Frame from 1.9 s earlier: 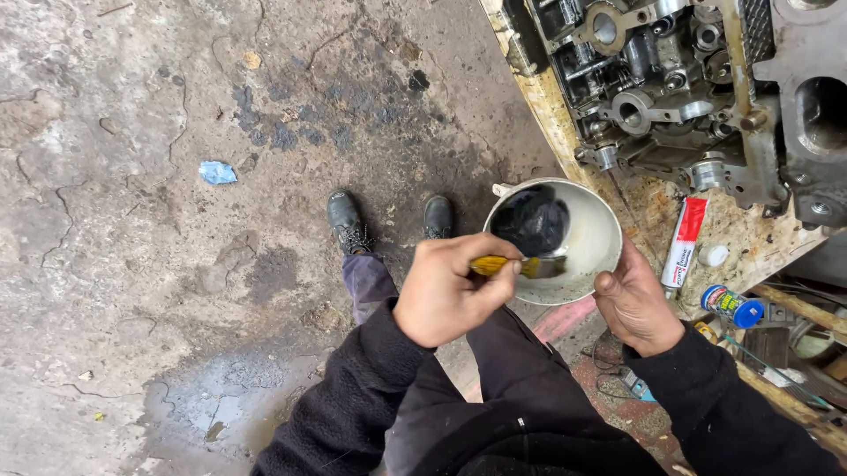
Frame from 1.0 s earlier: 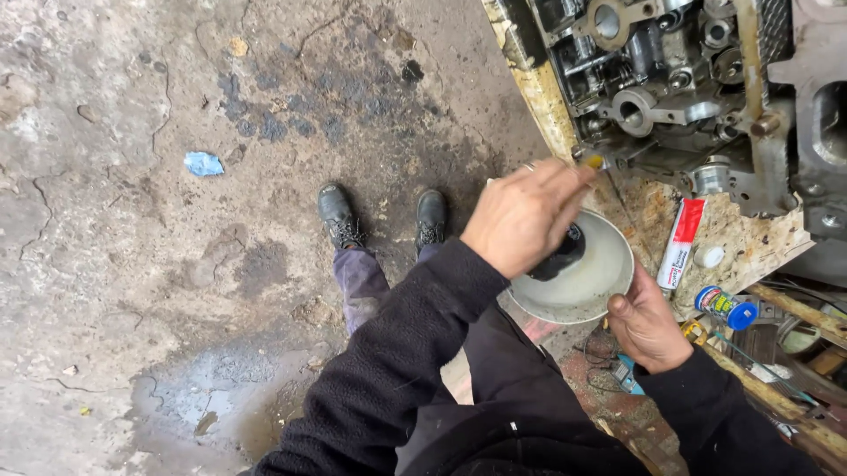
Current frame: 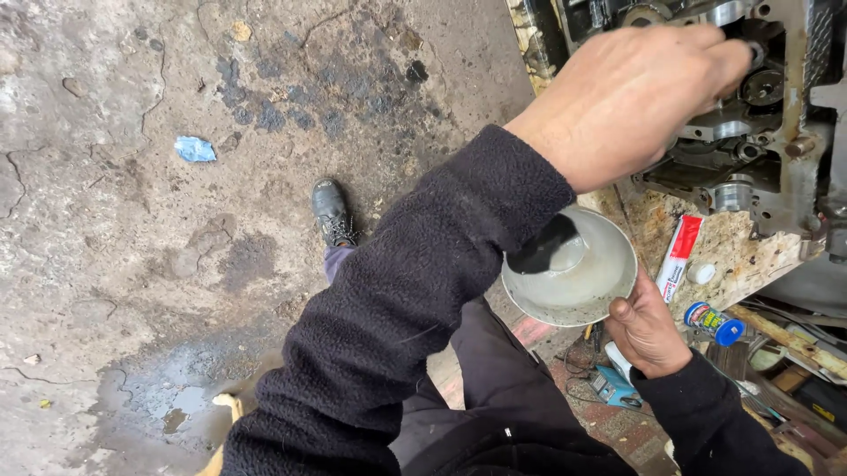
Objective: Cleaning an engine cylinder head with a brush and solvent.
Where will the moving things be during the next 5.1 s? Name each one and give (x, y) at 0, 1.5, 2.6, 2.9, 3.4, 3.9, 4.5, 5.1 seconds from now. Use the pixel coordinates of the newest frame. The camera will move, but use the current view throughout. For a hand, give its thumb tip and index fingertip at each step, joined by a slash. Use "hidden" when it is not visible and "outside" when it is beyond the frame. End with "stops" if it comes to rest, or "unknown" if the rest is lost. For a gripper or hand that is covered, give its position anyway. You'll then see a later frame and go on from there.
yellow-handled paintbrush: hidden hidden (532, 216) outside hidden hidden hidden outside
white solvent bowl with handle: (570, 266) (568, 266) (554, 220) (554, 216) (558, 214) (565, 205) stops
left hand: (699, 91)/(704, 77) (620, 98)/(606, 89) (516, 216)/(523, 211) (594, 10)/outside outside outside outside outside
right hand: (620, 301)/(607, 244) (620, 301)/(604, 244) (602, 257)/(588, 205) (607, 253)/(593, 201) (612, 243)/(596, 196) (624, 245)/(603, 197) (624, 242)/(602, 190) (628, 236)/(606, 178)

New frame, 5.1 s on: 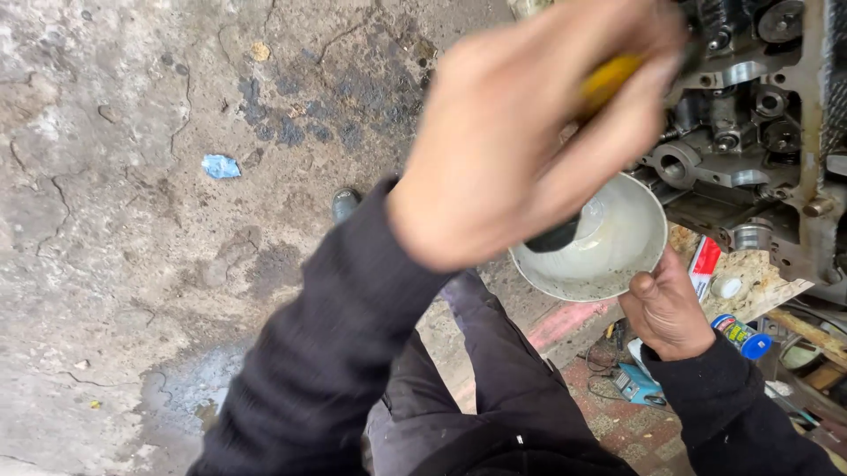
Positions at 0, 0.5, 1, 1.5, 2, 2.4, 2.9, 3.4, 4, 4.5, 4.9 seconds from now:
yellow-handled paintbrush: (629, 69) (519, 221) (656, 42) (717, 55) (672, 60) (633, 64) (637, 25) (627, 64) (550, 182) (656, 32) (663, 44)
white solvent bowl with handle: (588, 238) (577, 212) (577, 226) (587, 227) (595, 227) (592, 221) (590, 215) (591, 217) (583, 206) (589, 210) (590, 212)
left hand: (623, 91)/(636, 68) (527, 231)/(511, 225) (656, 54)/(657, 34) (732, 37)/(703, 50) (743, 53)/(710, 69) (667, 58)/(660, 36) (642, 74)/(646, 42) (633, 133)/(630, 101) (533, 183)/(533, 174) (637, 76)/(660, 44) (639, 78)/(659, 48)
right hand: (644, 276)/(623, 209) (628, 263)/(613, 196) (622, 263)/(609, 203) (632, 263)/(614, 210) (638, 266)/(614, 214) (644, 257)/(620, 202) (644, 252)/(625, 192) (646, 251)/(630, 186) (637, 245)/(625, 180) (646, 250)/(631, 186) (646, 254)/(630, 190)

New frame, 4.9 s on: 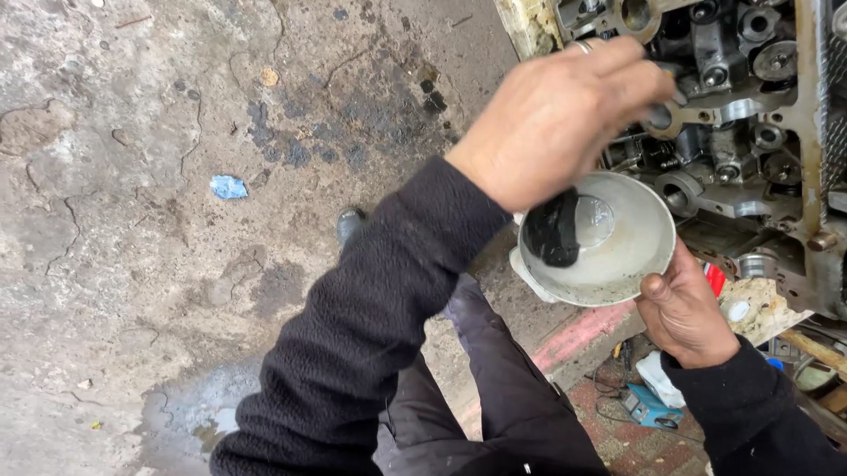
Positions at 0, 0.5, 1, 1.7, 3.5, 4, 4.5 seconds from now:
yellow-handled paintbrush: (670, 82) (669, 76) (668, 69) (655, 63) hidden hidden (501, 345)
left hand: (646, 114)/(666, 86) (634, 104)/(648, 78) (642, 109)/(666, 74) (643, 119)/(661, 89) unknown

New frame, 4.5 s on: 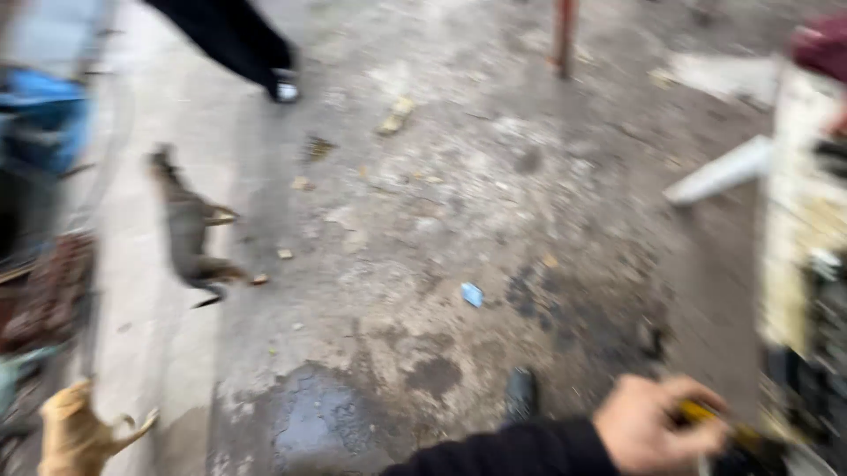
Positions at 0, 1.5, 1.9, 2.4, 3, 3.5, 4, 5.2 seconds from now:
yellow-handled paintbrush: (721, 426) (726, 350) (839, 326) (846, 336) (836, 318) outside hidden (801, 312)
left hand: (714, 424)/(703, 405) (710, 342)/(719, 343) (827, 331)/(832, 323) (842, 368)/outside (838, 327)/(843, 316) outside outside (777, 311)/(779, 308)

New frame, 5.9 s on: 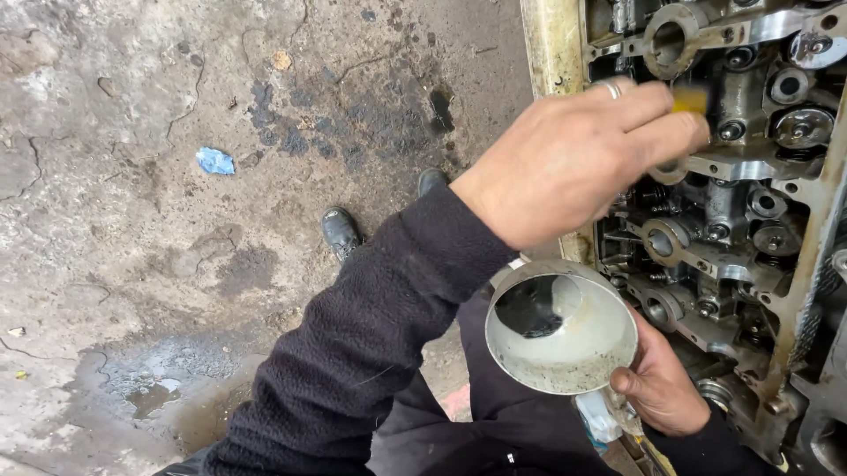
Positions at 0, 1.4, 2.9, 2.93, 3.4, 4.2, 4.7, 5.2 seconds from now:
yellow-handled paintbrush: (687, 103) (664, 111) (633, 132) (623, 140) (518, 321) outside outside (618, 35)
white solvent bowl with handle: (561, 327) (559, 330) (565, 329) (564, 328) (567, 323) (587, 335) (578, 334) (570, 334)
left hand: (635, 169)/(691, 151) (685, 139)/(691, 114) (613, 185)/(636, 149) (606, 199)/(621, 164) (527, 368)/(526, 354) outside outside (613, 28)/(609, 6)
right hand: (620, 376)/(595, 298) (617, 379)/(590, 296) (619, 375)/(598, 295) (619, 374)/(598, 295) (615, 377)/(601, 293) (640, 376)/(622, 318) (634, 378)/(613, 311) (626, 374)/(607, 306)

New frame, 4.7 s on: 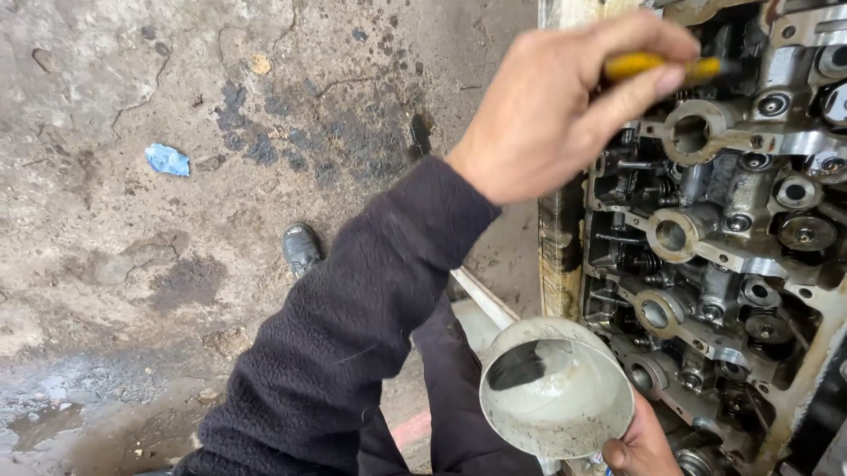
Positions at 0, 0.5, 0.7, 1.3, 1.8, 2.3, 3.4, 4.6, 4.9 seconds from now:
yellow-handled paintbrush: (691, 67) (663, 125) (642, 116) hidden hidden hidden (637, 272) (548, 420) (657, 306)
white solvent bowl with handle: (556, 389) (550, 391) (549, 392) (542, 386) (538, 384) (542, 391) (543, 389) (545, 394) (536, 401)
left hand: (682, 84)/(699, 57) (659, 117)/(659, 95) (648, 106)/(641, 91) (661, 74)/(640, 82) (660, 191)/(646, 180) (663, 216)/(651, 202) (632, 269)/(624, 255) (526, 416)/(527, 405) (641, 323)/(645, 299)
right hand: (615, 444)/(587, 366) (611, 441)/(583, 360) (608, 446)/(579, 359) (603, 445)/(577, 350) (604, 445)/(574, 344) (611, 459)/(574, 347) (608, 459)/(574, 345) (606, 465)/(579, 348) (597, 468)/(572, 352)

